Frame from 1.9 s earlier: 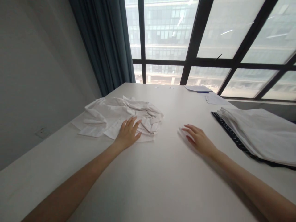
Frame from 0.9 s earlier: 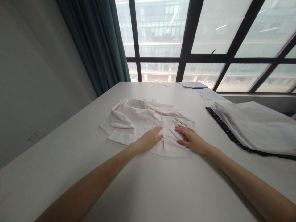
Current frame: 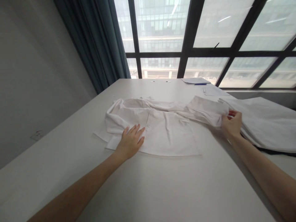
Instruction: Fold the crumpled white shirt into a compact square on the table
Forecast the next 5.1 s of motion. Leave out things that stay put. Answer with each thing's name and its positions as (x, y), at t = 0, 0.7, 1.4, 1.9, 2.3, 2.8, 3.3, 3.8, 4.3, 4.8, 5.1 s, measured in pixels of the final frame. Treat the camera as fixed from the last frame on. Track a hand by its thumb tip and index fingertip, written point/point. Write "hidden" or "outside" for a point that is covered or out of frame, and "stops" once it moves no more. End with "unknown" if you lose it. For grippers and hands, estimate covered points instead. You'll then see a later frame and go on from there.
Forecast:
white button-up shirt: (153, 125) (150, 124) (155, 125) (155, 127) (156, 131) (156, 140) (150, 140) (148, 143) stops
left hand: (142, 136)/(144, 129) (128, 132)/(132, 124) (85, 129)/(94, 126) (122, 131)/(123, 124) (117, 125)/(117, 122) (118, 129)/(118, 122) (104, 127)/(109, 118) (125, 134)/(126, 123) (130, 139)/(131, 128) (129, 136)/(131, 126) (134, 118)/(136, 118)
right hand: (225, 113)/(229, 110) (178, 141)/(173, 129) (196, 146)/(188, 133) (184, 164)/(176, 157) (193, 159)/(188, 160) (204, 135)/(201, 134) (201, 142)/(198, 131) (196, 142)/(193, 129) (203, 134)/(199, 132) (201, 134)/(199, 133) (181, 123)/(177, 121)

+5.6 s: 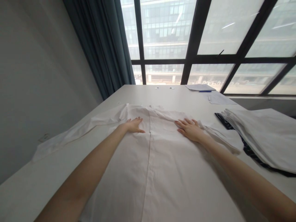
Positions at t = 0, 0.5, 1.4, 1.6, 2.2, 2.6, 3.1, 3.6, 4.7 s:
white button-up shirt: (151, 149) (152, 142) (152, 140) (152, 139) (152, 141) (153, 141) (152, 139) stops
left hand: (144, 132)/(142, 119) (147, 122)/(146, 113) (145, 130)/(147, 123) (138, 131)/(139, 123) (149, 135)/(149, 126) (145, 137)/(144, 127) (133, 152)/(133, 139) (135, 177)/(139, 157) (79, 183)/(98, 165)
right hand: (178, 129)/(175, 122) (174, 121)/(170, 117) (164, 150)/(158, 140) (172, 164)/(163, 151) (171, 139)/(165, 131) (177, 135)/(174, 127) (178, 149)/(174, 139) (191, 183)/(183, 162) (229, 205)/(215, 189)

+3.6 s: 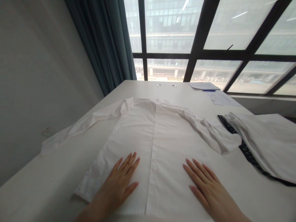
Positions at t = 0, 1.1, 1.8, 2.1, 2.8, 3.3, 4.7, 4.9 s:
left hand: (137, 179)/(141, 160) (83, 183)/(101, 166) (72, 195)/(98, 177) (90, 203)/(116, 186) (131, 217)/(141, 210) (146, 210)/(160, 191) (131, 170)/(139, 160) (141, 140)/(146, 137)
right hand: (190, 187)/(184, 167) (227, 210)/(214, 195) (236, 212)/(222, 195) (223, 220)/(210, 200) unknown

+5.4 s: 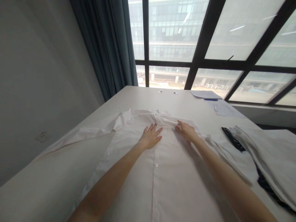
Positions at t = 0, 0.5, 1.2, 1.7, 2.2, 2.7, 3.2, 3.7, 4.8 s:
left hand: (161, 137)/(162, 128) (160, 137)/(161, 130) (152, 122)/(150, 116) (152, 124)/(150, 118) (152, 124)/(151, 118) (153, 112)/(151, 108) (150, 118)/(153, 115) (153, 119)/(155, 117) (154, 117)/(156, 118)

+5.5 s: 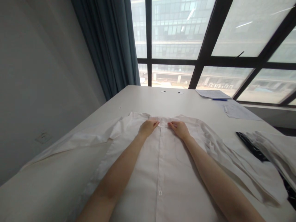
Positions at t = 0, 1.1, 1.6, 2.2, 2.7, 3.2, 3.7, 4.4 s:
left hand: (158, 123)/(160, 123) (162, 127)/(162, 120) (152, 121)/(151, 116) (151, 122)/(154, 117) (157, 124)/(158, 117) (162, 126)/(160, 119) (158, 124)/(154, 117) (139, 122)/(139, 117)
right hand: (169, 124)/(168, 126) (165, 126)/(164, 120) (174, 122)/(175, 119) (174, 119)/(175, 116) (174, 122)/(171, 116) (167, 125)/(166, 119) (172, 124)/(174, 118) (186, 129)/(183, 125)

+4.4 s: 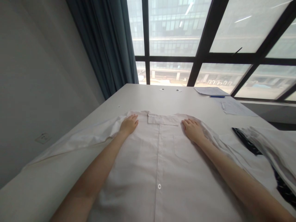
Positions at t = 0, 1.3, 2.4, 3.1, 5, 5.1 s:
white button-up shirt: (159, 169) (160, 178) (157, 183) (157, 184) (157, 176) (156, 179)
left hand: (137, 120)/(138, 116) (149, 127)/(168, 135) (121, 199)/(127, 182) outside/(118, 189) unknown
right hand: (184, 126)/(181, 122) (197, 146)/(184, 145) (209, 148)/(203, 142) (210, 153)/(200, 149) (181, 125)/(182, 119) (182, 123)/(184, 118)

